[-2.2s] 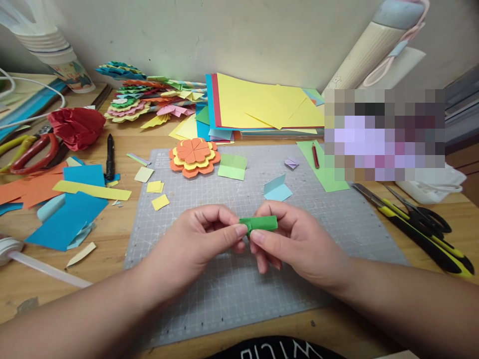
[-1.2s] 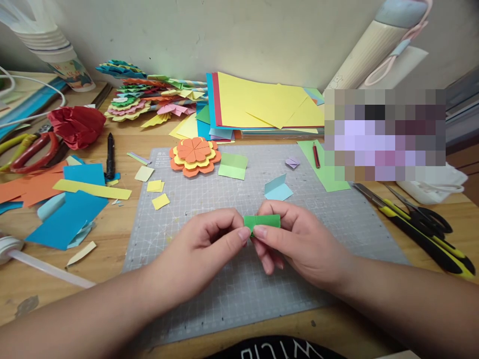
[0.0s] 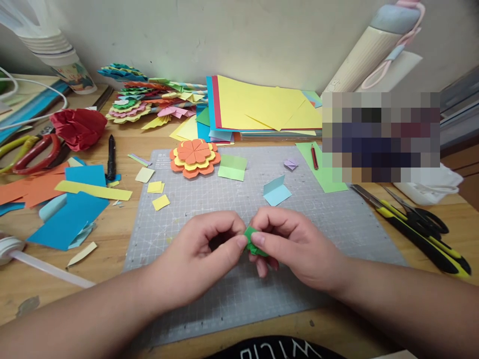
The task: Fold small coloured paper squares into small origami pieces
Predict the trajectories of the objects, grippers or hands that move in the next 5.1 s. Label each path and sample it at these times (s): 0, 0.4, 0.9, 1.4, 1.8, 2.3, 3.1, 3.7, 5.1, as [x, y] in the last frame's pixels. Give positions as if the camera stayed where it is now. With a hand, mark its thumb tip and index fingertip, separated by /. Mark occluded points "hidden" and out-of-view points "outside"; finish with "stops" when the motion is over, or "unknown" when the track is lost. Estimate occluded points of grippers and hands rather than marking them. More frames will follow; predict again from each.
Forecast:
dark green folded paper: [254, 242] [255, 264] [252, 256] [244, 235] [244, 214] [243, 254] [251, 230] [251, 236] [247, 230]
left hand: [250, 236]/[247, 259] [240, 257]/[232, 270] [237, 250]/[234, 261] [235, 225]/[230, 244] [237, 217]/[234, 228] [233, 259]/[238, 261] [237, 232]/[239, 239] [240, 237]/[239, 246] [246, 221]/[235, 238]
right hand: [248, 239]/[258, 250] [249, 250]/[263, 263] [252, 245]/[256, 257] [253, 220]/[256, 232] [246, 223]/[254, 240] [243, 241]/[249, 238] [251, 233]/[250, 239] [248, 236]/[253, 245] [247, 229]/[256, 245]

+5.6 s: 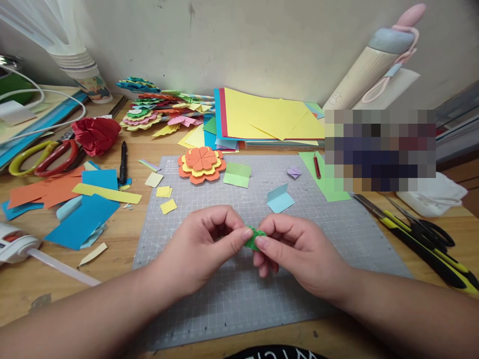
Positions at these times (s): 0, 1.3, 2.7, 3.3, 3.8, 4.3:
dark green folded paper: [254, 239] [250, 247] [259, 266] [262, 277] [260, 276] [251, 238]
left hand: [253, 232]/[243, 247] [252, 236]/[246, 247] [263, 267]/[250, 264] [269, 278]/[251, 272] [263, 273]/[248, 271] [253, 235]/[241, 242]
right hand: [252, 240]/[260, 253] [253, 239]/[260, 253] [255, 262]/[275, 270] [263, 269]/[287, 285] [259, 271]/[285, 277] [254, 234]/[261, 248]

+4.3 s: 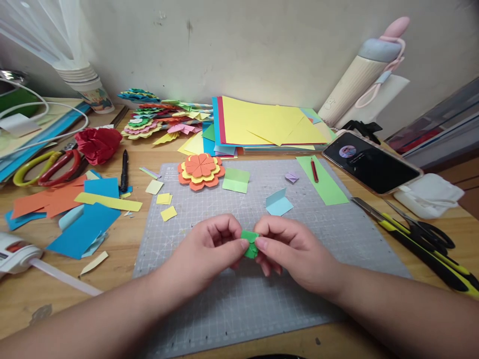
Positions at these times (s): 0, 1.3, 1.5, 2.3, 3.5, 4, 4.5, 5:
dark green folded paper: [250, 244] [252, 257] [275, 186] [294, 181] stops
light blue creased paper square: [278, 203] [278, 203] [278, 203] [259, 215] [241, 237] [240, 243] [241, 231] [241, 237]
left hand: [252, 241]/[241, 248] [255, 253]/[241, 260] [245, 227]/[243, 230] [243, 248]/[251, 237] [236, 251]/[231, 260] [234, 259]/[233, 256] [224, 240]/[232, 242] [230, 248]/[227, 260]
right hand: [253, 240]/[260, 254] [259, 254]/[273, 265] [282, 184]/[288, 201] [255, 212]/[260, 217] [254, 248]/[260, 254] [255, 252]/[258, 261] [262, 230]/[259, 241] [252, 251]/[256, 251]

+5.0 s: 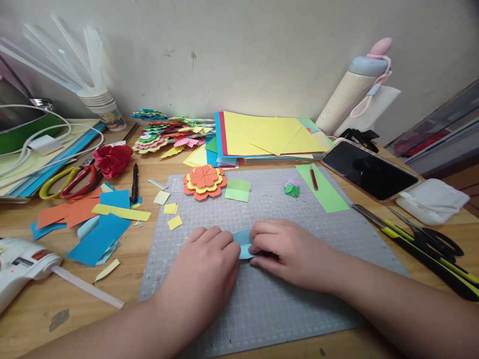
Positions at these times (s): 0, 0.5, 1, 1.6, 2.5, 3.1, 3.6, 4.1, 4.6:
light blue creased paper square: [244, 244] [244, 242] [247, 245] [249, 234] [246, 237] [246, 245] stops
left hand: [234, 256]/[231, 267] [232, 256]/[234, 252] [229, 241]/[231, 253] [230, 241]/[234, 250] [231, 241]/[239, 249] [240, 262]/[235, 273] [240, 251]/[230, 259] stops
right hand: [254, 258]/[258, 259] [257, 252]/[252, 232] [264, 249]/[261, 256] [268, 236]/[258, 228] [257, 246]/[257, 251] [254, 258]/[261, 260] [254, 246]/[265, 252] stops

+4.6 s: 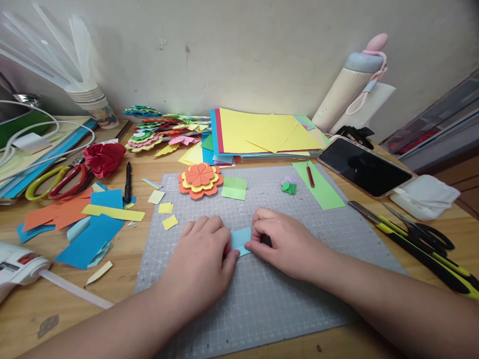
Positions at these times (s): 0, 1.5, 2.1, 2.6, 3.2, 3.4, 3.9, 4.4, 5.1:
left hand: [234, 248]/[227, 256] [235, 249]/[251, 256] [244, 266]/[252, 260] [231, 263]/[244, 261] [219, 282]/[232, 269] [218, 286]/[232, 271] [219, 295]/[232, 273] [218, 286]/[230, 276] [229, 282]/[238, 275]
right hand: [251, 242]/[260, 248] [269, 234]/[258, 237] [265, 234]/[257, 238] [256, 254]/[255, 261] [254, 264]/[248, 263] [254, 266]/[247, 264] [253, 266]/[246, 264] [252, 265]/[254, 264] [254, 257]/[260, 268]

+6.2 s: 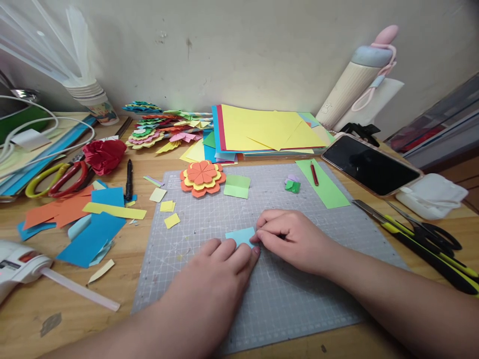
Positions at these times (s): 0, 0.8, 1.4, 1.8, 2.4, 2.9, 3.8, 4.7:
light blue creased paper square: [241, 239] [242, 243] [243, 242] [245, 241] [253, 279] [264, 288] [256, 276] [231, 226]
left hand: [241, 279]/[255, 262] [238, 264]/[233, 280] [239, 260]/[229, 280] [240, 255]/[238, 254] [239, 277]/[234, 285] [235, 289]/[230, 296] [243, 268]/[236, 282] [217, 221]/[216, 243]
right hand: [260, 233]/[275, 256] [258, 255]/[255, 255] [260, 256]/[274, 271] [254, 246]/[264, 252] [254, 276]/[264, 281] [268, 279]/[286, 280] [263, 263]/[267, 270] [277, 234]/[288, 242]

